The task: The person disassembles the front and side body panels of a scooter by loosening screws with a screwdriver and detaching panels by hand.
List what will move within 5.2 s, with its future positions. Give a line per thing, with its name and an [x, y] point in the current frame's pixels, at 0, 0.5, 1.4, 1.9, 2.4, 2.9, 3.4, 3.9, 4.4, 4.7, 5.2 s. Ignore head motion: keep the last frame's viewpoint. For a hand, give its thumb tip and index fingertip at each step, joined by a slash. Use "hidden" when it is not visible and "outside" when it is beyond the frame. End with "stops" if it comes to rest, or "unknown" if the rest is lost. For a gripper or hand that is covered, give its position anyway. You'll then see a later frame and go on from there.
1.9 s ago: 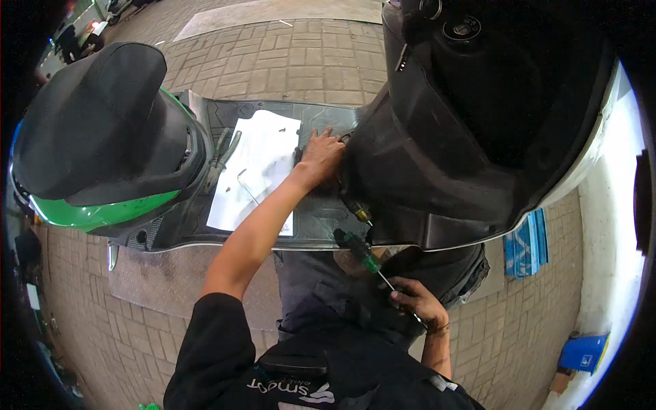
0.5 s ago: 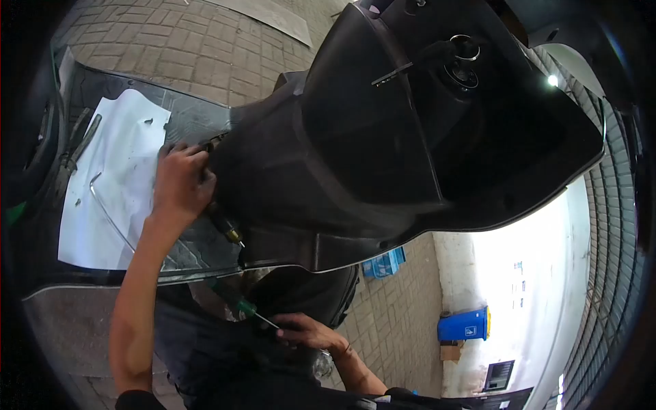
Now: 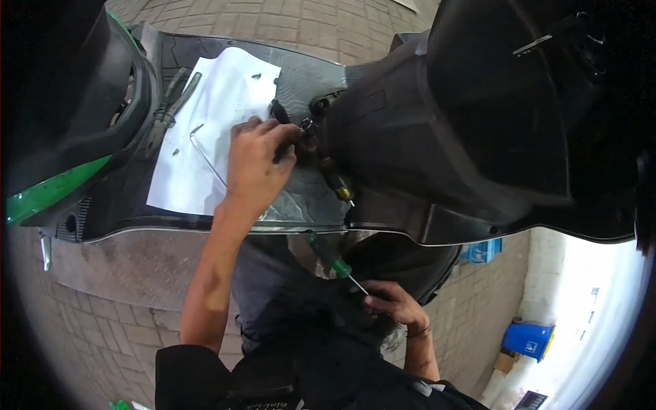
long green-handled screwdriver: [348, 276] [348, 274] [377, 282] [439, 289] [504, 332] [486, 285] [477, 258] [445, 244] [379, 220] [298, 319] [314, 284]
small screw: hidden hidden hidden hidden hidden hidden [374, 247] [358, 242] hidden hidden hidden
left hand: [292, 154]/[295, 136] [298, 174]/[301, 163] [319, 108]/[316, 102] [322, 123]/[324, 119] [279, 161]/[278, 147] [318, 234]/[324, 219] [359, 246]/[356, 218] [337, 239]/[330, 205] unknown
right hand: [365, 299]/[356, 291] [367, 296]/[356, 288] [383, 303]/[372, 294] [431, 310]/[422, 289] [541, 339]/[546, 305] [559, 342]/[576, 313] [544, 318]/[559, 300] [520, 300]/[528, 278] [312, 334]/[301, 307] [251, 322]/[235, 304] [175, 408]/[130, 296]

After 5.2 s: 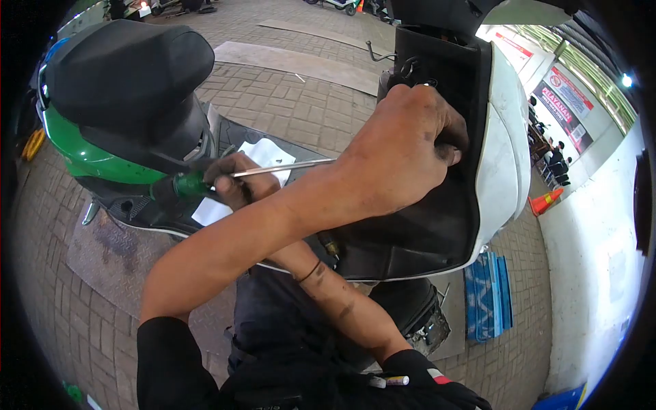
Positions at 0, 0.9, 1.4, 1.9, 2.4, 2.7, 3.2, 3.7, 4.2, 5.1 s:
long green-handled screwdriver: [272, 169] [263, 95] [198, 94] [194, 92] [200, 86] [197, 78] [207, 74] [204, 63] [218, 65] [248, 67]
left hand: [455, 150]/[459, 143] [119, 103]/[120, 66] [128, 122]/[117, 43] [100, 101]/[116, 61] [91, 89]/[113, 79] [96, 113]/[113, 65] [102, 91]/[118, 61] [103, 77]/[116, 49] [121, 85]/[134, 41] [138, 90]/[150, 38]
right hand: [213, 180]/[213, 171] [296, 88]/[260, 83] [316, 91]/[289, 71] [340, 97]/[313, 69] [365, 98]/[342, 67] [374, 100]/[351, 76] [390, 105]/[368, 75] [400, 115]/[385, 77] [410, 118]/[398, 82] [429, 119]/[421, 93]

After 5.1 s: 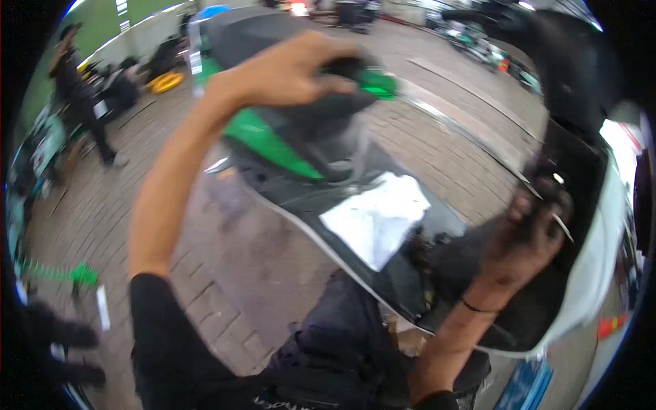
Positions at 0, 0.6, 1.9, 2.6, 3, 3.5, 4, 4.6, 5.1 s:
long green-handled screwdriver: [451, 123] [464, 141] hidden hidden hidden hidden outside [401, 13] [413, 26]
left hand: [347, 94]/[365, 56] [330, 100]/[341, 63] unknown

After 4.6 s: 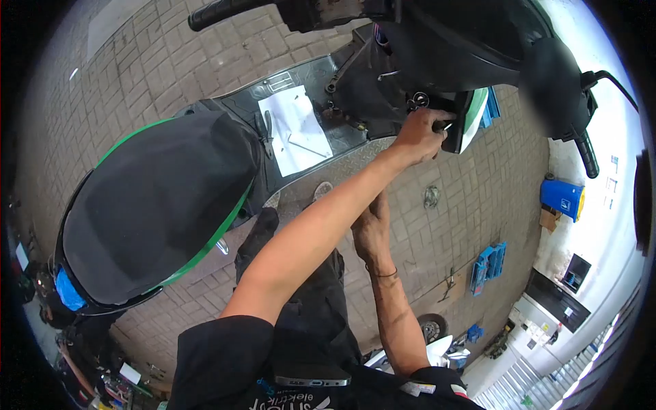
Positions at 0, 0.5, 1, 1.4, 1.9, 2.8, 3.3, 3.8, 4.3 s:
long green-handled screwdriver: [324, 213] [312, 186] [325, 174] [341, 168] [351, 160] [337, 147] [344, 152] [337, 152] [343, 145]
left hand: [444, 134]/[451, 120] [445, 125]/[452, 117] [433, 124]/[432, 112] [274, 185]/[276, 184] [279, 212]/[253, 178] [266, 184]/[260, 164] [273, 193]/[258, 158] [266, 185]/[252, 163] [273, 196]/[261, 166]
right hand: [358, 193]/[370, 172] [339, 172]/[345, 163] [345, 168]/[351, 156] [364, 163]/[364, 149] [398, 133]/[389, 122] [403, 125]/[400, 111] [416, 121]/[413, 110] [418, 116]/[415, 107] [424, 111]/[420, 103]

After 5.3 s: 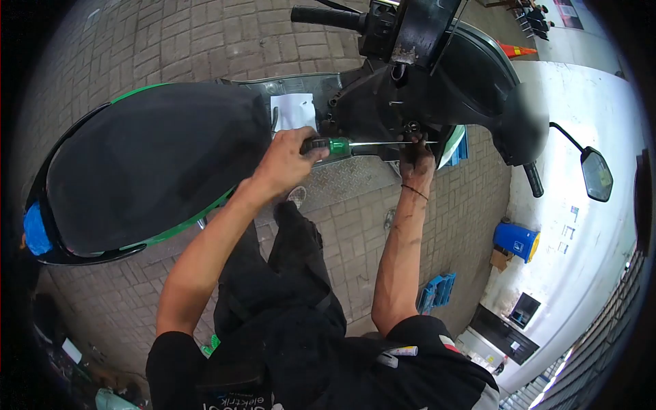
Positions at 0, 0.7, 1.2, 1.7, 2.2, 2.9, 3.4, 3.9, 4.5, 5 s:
long green-handled screwdriver: [365, 143] [363, 142] [364, 142] [367, 145] [366, 144] [181, 283] [94, 280] hidden hidden hidden
left hand: [319, 158]/[319, 136] [326, 159]/[316, 137] [325, 165]/[322, 144] [334, 165]/[330, 139] [334, 164]/[328, 143] [222, 317]/[208, 302] [145, 368]/[141, 364] [82, 333]/[82, 330] [26, 245]/[27, 246] unknown
right hand: [421, 137]/[421, 129] [427, 137]/[427, 131] [430, 138]/[432, 135] [434, 137]/[437, 137] [433, 139]/[435, 138] [222, 300]/[227, 293] [97, 286]/[106, 289] unknown

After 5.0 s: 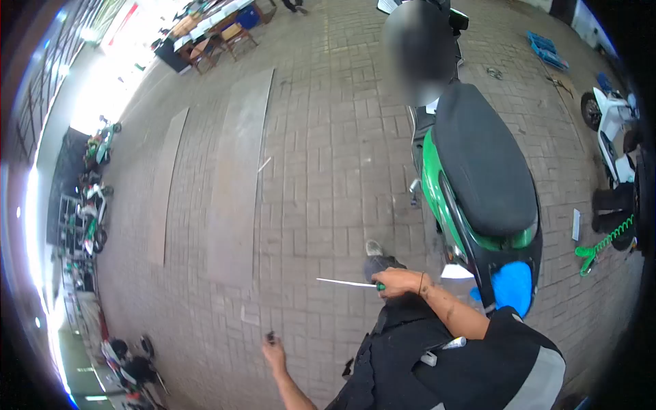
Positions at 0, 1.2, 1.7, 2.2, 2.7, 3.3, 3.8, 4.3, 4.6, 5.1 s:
long green-handled screwdriver: [361, 284] [487, 126] [485, 136] [410, 138] [393, 105] [380, 96] [372, 102] [371, 103] [369, 105] [378, 99]
left hand: [280, 341]/[275, 338] [415, 30]/[413, 30] outside [406, 75]/[408, 74] [416, 79]/[419, 80] [391, 75]/[393, 75] [392, 82]/[393, 84] [388, 86]/[389, 87] [387, 88]/[388, 89] [390, 81]/[397, 81]
right hand: [382, 293]/[376, 280] [465, 127]/[474, 133] [465, 130]/[477, 142] [406, 133]/[412, 137] [393, 105]/[397, 110] [359, 89]/[365, 97] [353, 104]/[359, 107] [354, 107]/[360, 109] [354, 108]/[360, 112] [360, 103]/[364, 105]

